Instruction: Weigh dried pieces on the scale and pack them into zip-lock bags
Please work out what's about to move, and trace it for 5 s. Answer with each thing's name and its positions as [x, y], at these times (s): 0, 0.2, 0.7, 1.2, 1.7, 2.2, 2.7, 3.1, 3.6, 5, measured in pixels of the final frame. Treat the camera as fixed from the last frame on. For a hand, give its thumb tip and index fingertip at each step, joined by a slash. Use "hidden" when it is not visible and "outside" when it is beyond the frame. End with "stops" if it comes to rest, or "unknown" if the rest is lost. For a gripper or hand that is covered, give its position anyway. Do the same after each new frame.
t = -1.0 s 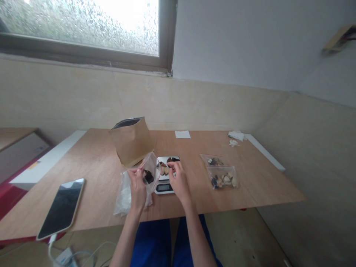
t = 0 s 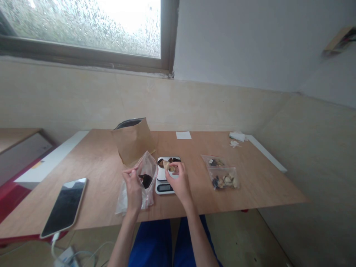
clear zip-lock bag with red seal: [146, 173] [149, 173] [147, 176] [146, 175] [148, 176] [147, 176] [149, 176] [151, 178] [153, 181] [154, 179]
pale tan dried piece: [169, 167] [159, 167] [149, 176] [147, 176] hidden hidden hidden hidden hidden hidden
small brown dried piece: [161, 163] [161, 163] [160, 163] [159, 163] [150, 173] [146, 176] hidden hidden hidden hidden
curved brown dried piece: [171, 160] [171, 160] [171, 160] [171, 160] [171, 160] [170, 161] [169, 162] [157, 165] [154, 175] [154, 179]
left hand: [134, 169]/[135, 171] [139, 169]/[140, 171] [135, 171]/[138, 172] [133, 170]/[136, 171] [136, 171]/[140, 170] [133, 172]/[135, 173] [134, 171]/[138, 171] [139, 172]/[141, 173] [144, 172]/[146, 174] [142, 172]/[142, 174]
right hand: [167, 172]/[169, 167] [159, 172]/[161, 166] [156, 167]/[151, 162] [161, 165]/[158, 163] [151, 167]/[152, 165] [161, 162]/[159, 159] [169, 167]/[167, 164] [157, 170]/[154, 166] [160, 171]/[154, 172] [174, 161]/[171, 157]

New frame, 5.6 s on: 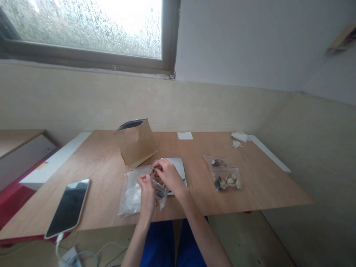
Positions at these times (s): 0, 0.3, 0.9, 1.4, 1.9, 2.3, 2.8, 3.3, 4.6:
clear zip-lock bag with red seal: hidden hidden hidden [159, 177] [165, 180] [165, 181] [166, 185] [164, 187] [166, 182]
right hand: [157, 168]/[152, 169] [156, 169]/[151, 170] [160, 168]/[154, 168] [162, 179]/[165, 167] [181, 169]/[173, 167] [189, 168]/[177, 167] [188, 169]/[180, 171] [188, 170]/[183, 173] [192, 169]/[188, 169]

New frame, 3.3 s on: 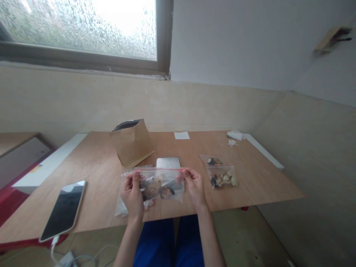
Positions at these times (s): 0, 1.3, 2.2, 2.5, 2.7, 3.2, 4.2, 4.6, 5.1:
clear zip-lock bag with red seal: [160, 185] [161, 181] [166, 180] [166, 180] [166, 180] [166, 180] [166, 182] stops
left hand: [136, 173]/[141, 175] [138, 174]/[141, 178] [150, 172]/[151, 173] [148, 172]/[150, 173] [149, 173]/[150, 175] [151, 173]/[150, 170] [153, 174]/[154, 178] [153, 175]/[154, 177] [159, 176]/[160, 175]
right hand: [183, 168]/[179, 172] [187, 167]/[183, 168] [189, 167]/[185, 168] [188, 167]/[185, 169] [190, 167]/[186, 169] [185, 168]/[180, 169] [186, 170]/[182, 172] [186, 169]/[181, 173] [181, 171]/[178, 174]

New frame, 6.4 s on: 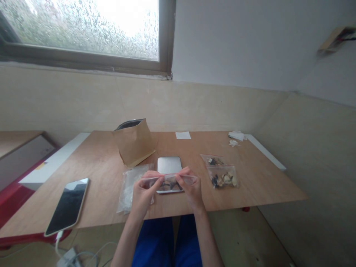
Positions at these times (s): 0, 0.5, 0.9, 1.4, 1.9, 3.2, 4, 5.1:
clear zip-lock bag with red seal: [170, 183] [169, 184] [168, 185] [166, 184] [168, 184] [175, 186] [228, 188] [220, 172]
brown paper pouch with red label: [135, 142] [135, 142] [135, 142] [135, 142] [135, 142] [135, 142] [135, 142] [146, 155]
left hand: [163, 178]/[164, 179] [164, 180]/[165, 182] [165, 180]/[165, 183] [165, 178]/[164, 179] [167, 177]/[165, 178] [158, 172]/[167, 181] [122, 129]/[116, 121] [137, 171]/[137, 169]
right hand: [176, 175]/[176, 178] [174, 177]/[173, 178] [171, 179]/[171, 181] [169, 177]/[169, 177] [169, 177]/[171, 179] [198, 168]/[186, 174] [236, 178]/[243, 176] [149, 170]/[142, 169]

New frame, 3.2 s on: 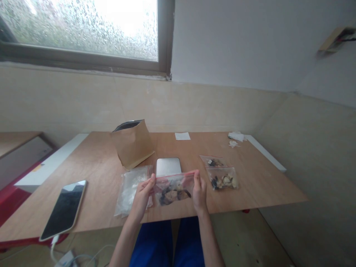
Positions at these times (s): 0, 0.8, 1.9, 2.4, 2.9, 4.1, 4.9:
clear zip-lock bag with red seal: [174, 189] [228, 190] [220, 175] stops
brown paper pouch with red label: [132, 144] [132, 144] [144, 157] [147, 161] [148, 161] [148, 159] [147, 154]
cream and dark dried piece: hidden hidden hidden hidden hidden [156, 167] [176, 155]
left hand: [157, 175]/[167, 183] [120, 130]/[114, 123] [136, 174]/[135, 172] [146, 181]/[146, 174] [148, 179]/[148, 174] [146, 173]/[145, 170] [144, 163]/[144, 163]
right hand: [198, 170]/[185, 177] [236, 181]/[244, 178] [148, 172]/[141, 171] unknown

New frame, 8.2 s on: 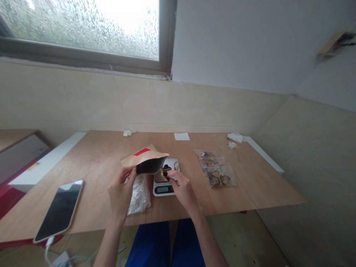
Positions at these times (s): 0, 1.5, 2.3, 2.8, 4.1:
left hand: [136, 170]/[135, 169] [133, 171]/[132, 170] [136, 178]/[134, 175] [138, 179]/[137, 176] [132, 173]/[130, 173]
right hand: [171, 178]/[165, 178] [164, 173]/[160, 169] [132, 165]/[134, 161] unknown

